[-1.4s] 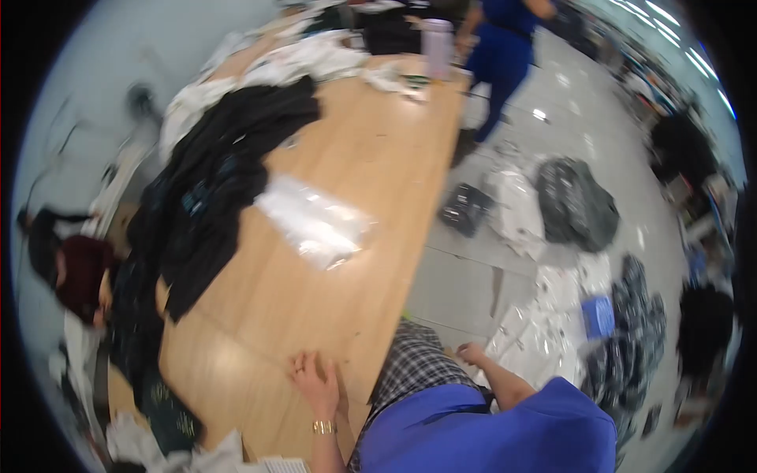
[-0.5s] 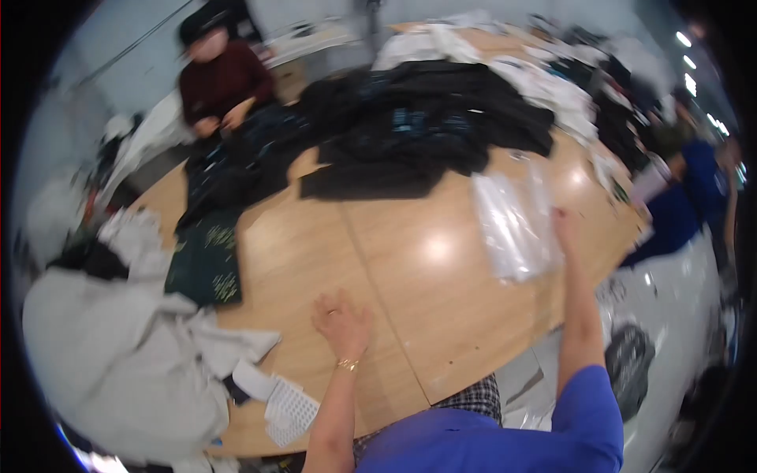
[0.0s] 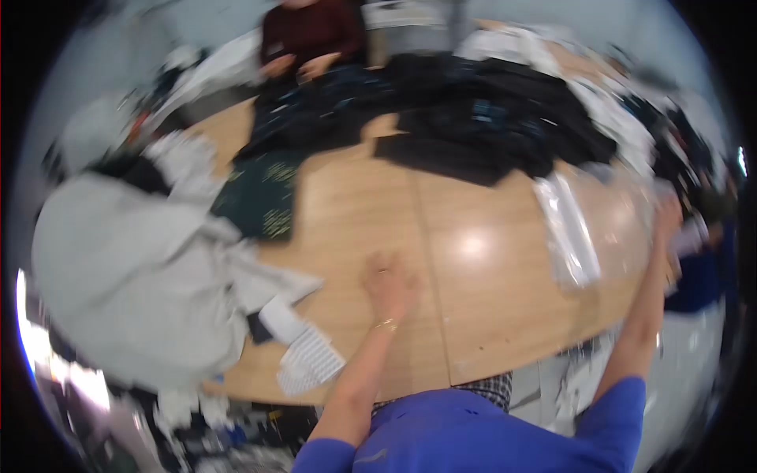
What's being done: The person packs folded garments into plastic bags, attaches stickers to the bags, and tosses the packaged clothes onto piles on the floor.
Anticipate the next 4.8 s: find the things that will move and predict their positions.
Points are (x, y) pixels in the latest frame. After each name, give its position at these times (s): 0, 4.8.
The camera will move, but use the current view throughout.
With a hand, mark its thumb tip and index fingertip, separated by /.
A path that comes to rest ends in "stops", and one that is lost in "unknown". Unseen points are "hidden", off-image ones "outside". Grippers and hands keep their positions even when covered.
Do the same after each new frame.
clear plastic bag: (617, 225) (480, 287)

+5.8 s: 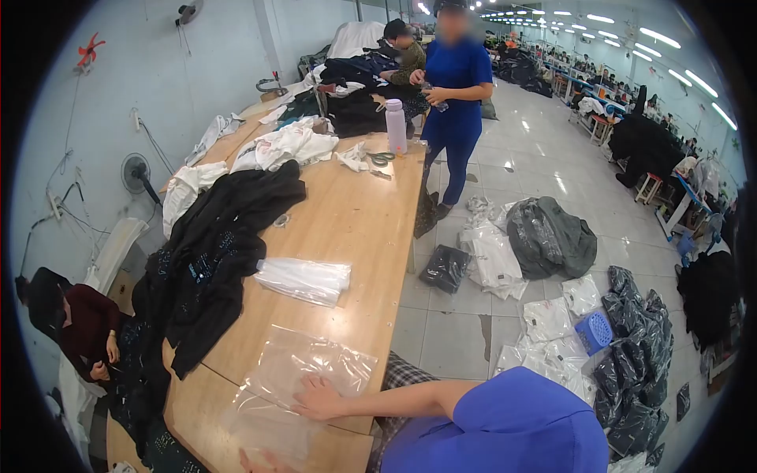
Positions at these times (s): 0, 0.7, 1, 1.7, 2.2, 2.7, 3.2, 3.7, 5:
clear plastic bag: (302, 390) (303, 389) (301, 392) (276, 408) (261, 425) (257, 430) (252, 435) (252, 427) (243, 421)
folded dark green hoodie: (166, 455) (166, 455) (166, 455) (166, 455) (166, 455) (166, 455) (166, 455) (166, 455) (153, 472)
left hand: (277, 447)/(248, 446) (289, 450)/(264, 454) (324, 414)/(289, 403) (304, 415)/(286, 412) (281, 391)/(286, 405) (268, 387)/(280, 400) (260, 380)/(272, 397) (334, 410)/(316, 403) (193, 470)/outside
right hand: (298, 410)/(298, 392) (321, 412)/(308, 395) (317, 410)/(305, 394) (319, 380)/(319, 373) (299, 408)/(304, 402) (295, 398)/(300, 393) (306, 398)/(314, 395) (320, 392)/(321, 400) (312, 411)/(293, 396)

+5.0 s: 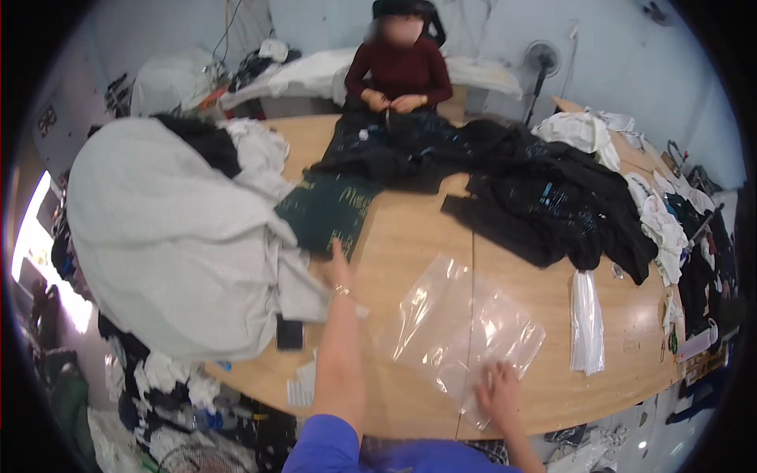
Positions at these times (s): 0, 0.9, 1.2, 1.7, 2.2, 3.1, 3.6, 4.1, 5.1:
clear plastic bag: (465, 333) (481, 399) (481, 399) (481, 399) (481, 399) (481, 399) (481, 399) (481, 399) (469, 333)
folded dark green hoodie: (328, 213) (402, 227) (417, 226) (575, 354) (543, 377) (533, 392) (568, 391) (622, 409) (587, 414)
left hand: (339, 242)/(328, 258) (376, 245)/(379, 256) (379, 221)/(379, 221) (419, 296)/(432, 299) (465, 373)/(463, 355) (454, 365)/(443, 348) (433, 331)/(429, 318) (463, 371)/(463, 330) (470, 385)/(474, 358)
right hand: (479, 388)/(492, 365) (473, 390)/(486, 368) (475, 391)/(488, 369) (480, 388)/(491, 370) (485, 399)/(485, 396) (513, 347)/(515, 339) (510, 340)/(503, 338) (471, 350)/(518, 333) (586, 411)/(573, 403)

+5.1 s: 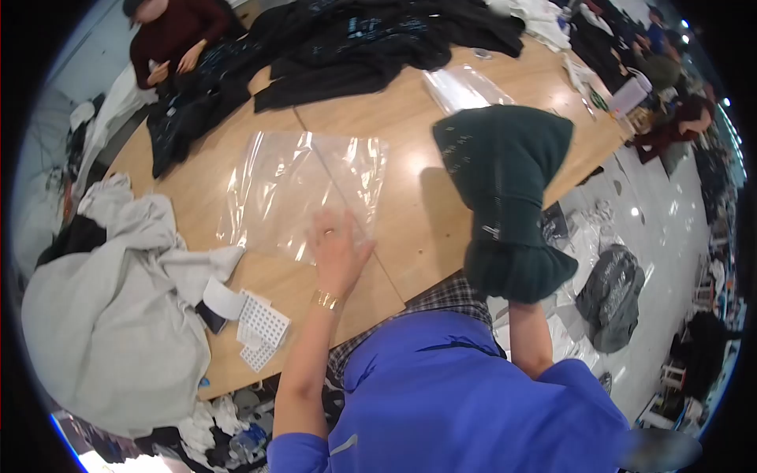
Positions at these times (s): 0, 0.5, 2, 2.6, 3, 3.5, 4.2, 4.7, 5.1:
clear plastic bag: (305, 195) (302, 192) (327, 140) (305, 169) (369, 130) (387, 158) (340, 139) (341, 166) (322, 167)
folded dark green hoodie: (506, 199) (446, 195) (436, 204) (386, 231) (396, 230) (402, 231) (386, 200) (349, 172) (329, 172)
left hand: (367, 242)/(348, 213) (362, 230)/(358, 220) (314, 206)/(323, 185) (336, 178)/(332, 161) (323, 204)/(318, 152) (345, 202)/(364, 156) (342, 184)/(373, 185) (411, 309)/(407, 293) (400, 212)/(405, 187)
right hand: (517, 197)/(494, 195) (449, 205)/(421, 211) (452, 206)/(426, 221) (397, 229)/(390, 199) (378, 243)/(376, 186) (380, 255)/(371, 219) (387, 208)/(404, 150) (335, 178)/(336, 140) (327, 194)/(312, 165)

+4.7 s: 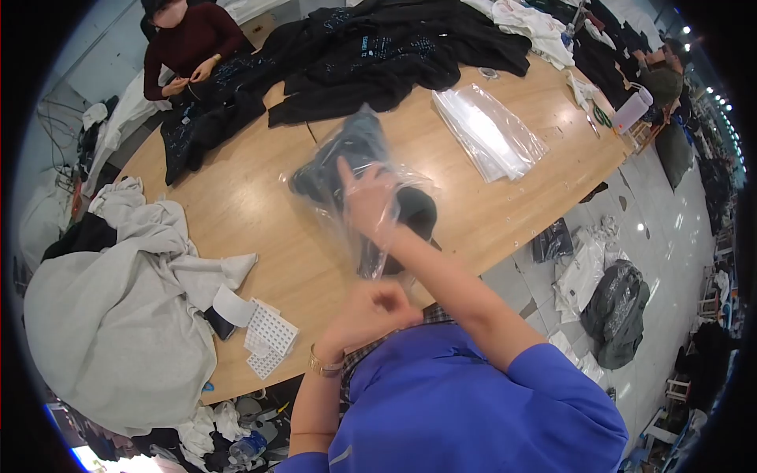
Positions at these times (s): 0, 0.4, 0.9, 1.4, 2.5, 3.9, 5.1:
clear plastic bag: (355, 183) (340, 183) (380, 193) (381, 232) (375, 242) (339, 204) (341, 200)
folded dark green hoodie: (361, 189) (342, 188) (379, 187) (374, 224) (369, 233) (329, 196) (335, 193)
left hand: (418, 320)/(414, 306) (409, 228)/(414, 205) (412, 286)/(415, 270) (310, 220)/(288, 209) (393, 174)/(384, 159) (353, 279)/(344, 247) (359, 217)/(359, 203)
right hand: (347, 195)/(348, 158) (339, 210)/(325, 182) (336, 209)/(341, 174) (368, 199)/(362, 176) (400, 236)/(407, 209) (365, 255)/(351, 235) (390, 243)/(382, 232)

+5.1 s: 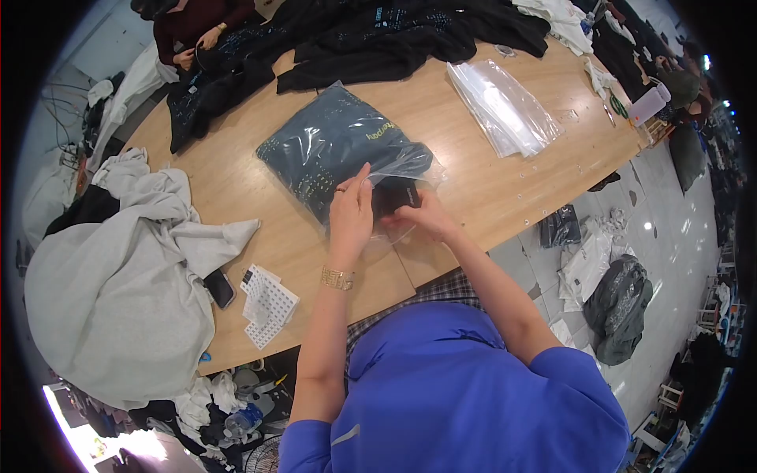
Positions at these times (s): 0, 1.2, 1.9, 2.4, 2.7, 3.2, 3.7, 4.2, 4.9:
left hand: (367, 181)/(367, 167) (358, 255)/(364, 267) (370, 261)/(374, 271) (392, 210)/(381, 215) (459, 156)/(457, 154) (450, 138)/(449, 139) (292, 259)/(287, 255) (254, 330)/(247, 333) (248, 329)/(231, 334)
right hand: (397, 211)/(390, 199) (391, 171)/(391, 148) (406, 240)/(407, 227) (461, 157)/(459, 164) (462, 164)/(458, 168) (407, 236)/(401, 239) (373, 300)/(381, 300) (258, 316)/(258, 315) (249, 322)/(244, 320)

